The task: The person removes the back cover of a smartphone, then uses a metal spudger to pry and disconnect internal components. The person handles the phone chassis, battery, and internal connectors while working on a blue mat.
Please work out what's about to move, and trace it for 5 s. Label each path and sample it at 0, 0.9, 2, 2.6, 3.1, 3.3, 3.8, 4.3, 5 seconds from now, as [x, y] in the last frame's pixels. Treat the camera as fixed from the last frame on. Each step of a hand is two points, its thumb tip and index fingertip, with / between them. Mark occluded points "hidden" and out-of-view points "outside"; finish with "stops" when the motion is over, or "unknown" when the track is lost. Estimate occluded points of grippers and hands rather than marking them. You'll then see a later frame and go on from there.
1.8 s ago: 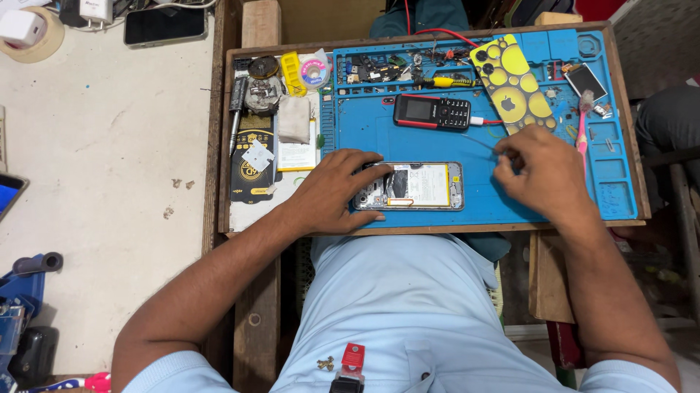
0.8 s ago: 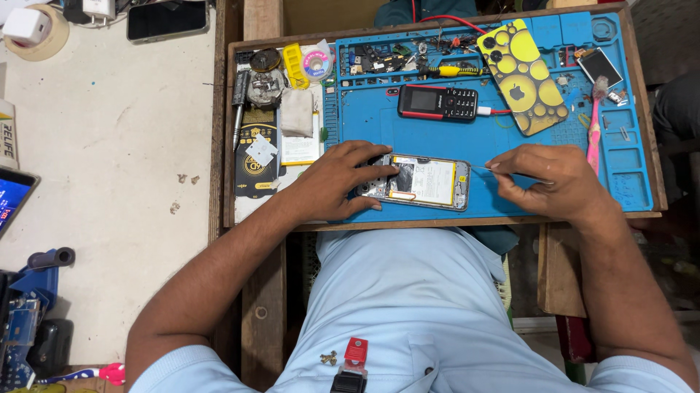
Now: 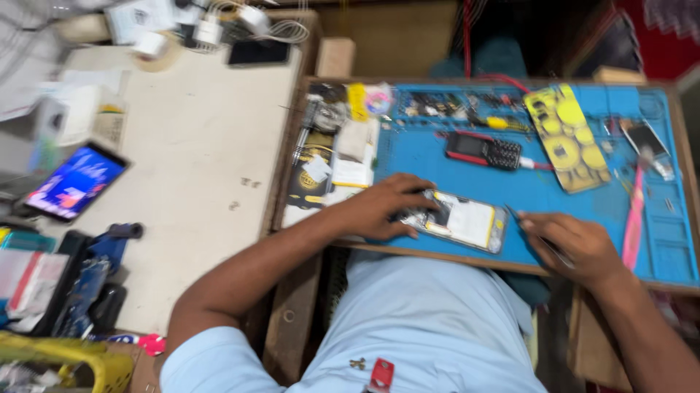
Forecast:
opened smartphone with exposed battery: [454, 218] [449, 210] [451, 213] [449, 213] [447, 213] [447, 212] [439, 209] [436, 218] [439, 207]
thin metal spudger: [544, 240] [528, 238] [541, 275] [505, 230] [520, 217] [520, 211] [504, 205] [507, 212] [542, 229]
left hand: [412, 239]/[435, 208] [396, 202]/[412, 193] [411, 199]/[423, 183] [415, 202]/[419, 189] [413, 204]/[417, 187] [413, 213]/[420, 183] [417, 230]/[439, 179] [424, 243]/[439, 187] [438, 243]/[440, 189]
right hand: [527, 231]/[528, 227] [515, 234]/[508, 218] [517, 264]/[510, 255] [486, 223]/[480, 218] [503, 218]/[504, 209] [508, 218]/[510, 208] [490, 214]/[492, 203] [492, 217]/[490, 206] [514, 220]/[511, 207]

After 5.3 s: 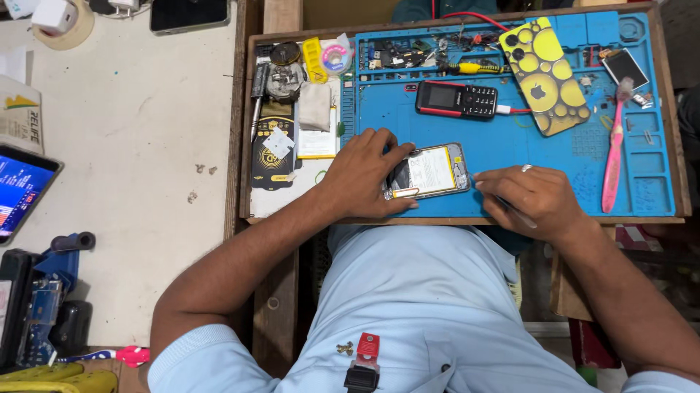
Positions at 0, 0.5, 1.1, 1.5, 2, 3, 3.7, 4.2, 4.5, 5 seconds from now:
thin metal spudger: [507, 204] [510, 204] [495, 182] [489, 169] [508, 173] [472, 179] [439, 187] [429, 193] [435, 195] [426, 197]
left hand: [411, 206]/[409, 148] [411, 208]/[411, 149] [407, 206]/[406, 148] [406, 207]/[400, 150] [402, 209]/[409, 148] [385, 212]/[398, 147] [365, 204]/[372, 144] [372, 203]/[386, 147] [377, 202]/[391, 152] [382, 207]/[401, 152]
right hand: [485, 196]/[485, 188] [484, 192]/[485, 185] [476, 179]/[476, 171] [467, 170]/[465, 157] [478, 186]/[477, 179] [448, 192]/[440, 186] [420, 198]/[414, 191] [408, 202]/[404, 195] [412, 203]/[407, 196] [405, 206]/[399, 199]

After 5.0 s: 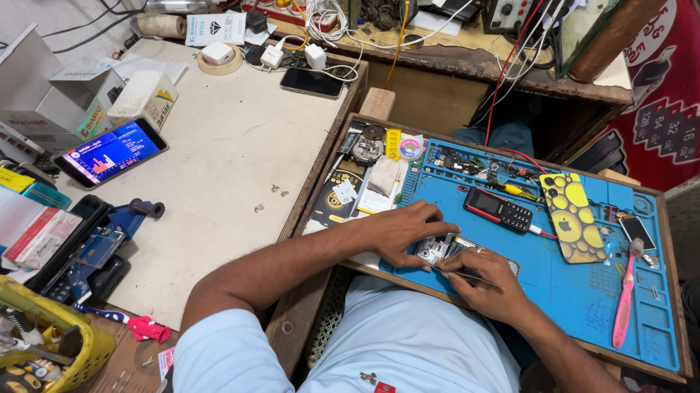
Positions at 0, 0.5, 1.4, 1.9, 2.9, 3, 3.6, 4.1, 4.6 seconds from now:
thin metal spudger: [468, 276] [458, 267] [467, 277] [472, 285] [462, 256] [461, 257] [458, 264] [463, 251] [464, 244]
left hand: [425, 271]/[458, 231] [410, 266]/[447, 222] [410, 267]/[442, 222] [410, 266]/[438, 222] [409, 266]/[436, 223] [409, 266]/[436, 223] [414, 269]/[435, 222] stops
right hand: [447, 277]/[443, 269] [441, 273]/[438, 265] [444, 279]/[440, 271] [450, 283]/[441, 275] [442, 252]/[437, 244] [441, 252]/[435, 244] [437, 261]/[433, 253] [444, 246]/[439, 238] [444, 241]/[439, 233]

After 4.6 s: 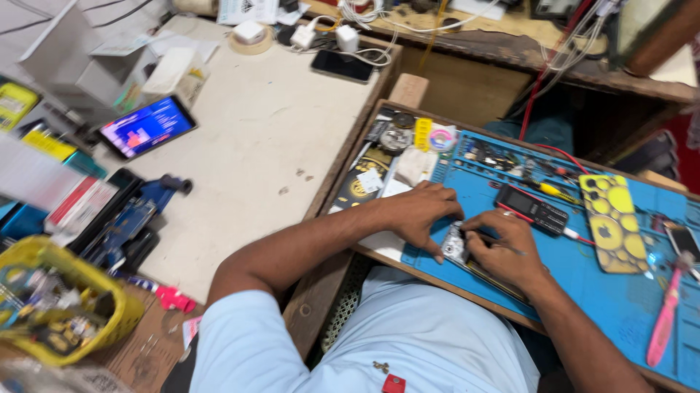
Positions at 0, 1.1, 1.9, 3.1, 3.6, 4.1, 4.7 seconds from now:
thin metal spudger: [492, 240] [546, 242] [594, 271] [525, 228] [595, 263] [599, 273] [577, 273]
right hand: [472, 236]/[467, 227] [519, 236]/[511, 241] [566, 264]/[561, 271] [499, 228]/[502, 234] [571, 261]/[573, 268] [567, 270]/[572, 262] [544, 272]/[544, 265]

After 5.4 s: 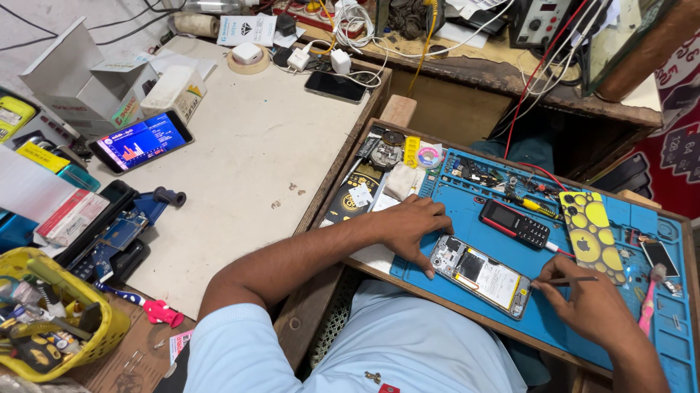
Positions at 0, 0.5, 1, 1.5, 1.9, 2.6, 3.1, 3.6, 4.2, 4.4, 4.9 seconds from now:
thin metal spudger: [562, 281] [560, 311] [553, 304] [551, 297] [556, 308] [539, 312] [537, 292] [533, 293] [545, 304] [536, 314] [507, 300]
right hand: [533, 286]/[546, 281] [521, 314]/[538, 315] [521, 315]/[525, 312] [517, 313]/[522, 312] [521, 320]/[520, 313] [519, 320]/[514, 311] [517, 314]/[516, 310] [512, 313]/[510, 309] [521, 320]/[518, 312] [520, 322]/[518, 313] [498, 308]/[493, 301]

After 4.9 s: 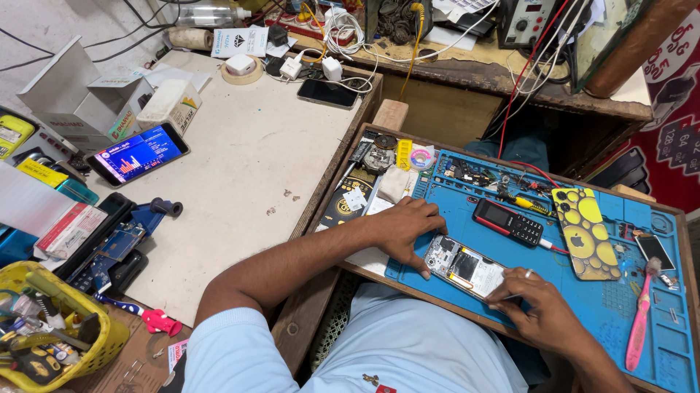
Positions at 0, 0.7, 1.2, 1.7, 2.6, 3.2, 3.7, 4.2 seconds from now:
thin metal spudger: [505, 299] [493, 293] [514, 291] [511, 297] [533, 285] [532, 283] [532, 275] [542, 265]
right hand: [496, 307]/[491, 301] [480, 302]/[476, 293] [489, 306]/[487, 297] [492, 308]/[489, 298] [507, 300]/[501, 294] [510, 292]/[498, 288] [513, 291]/[505, 285] [529, 272]/[522, 265]

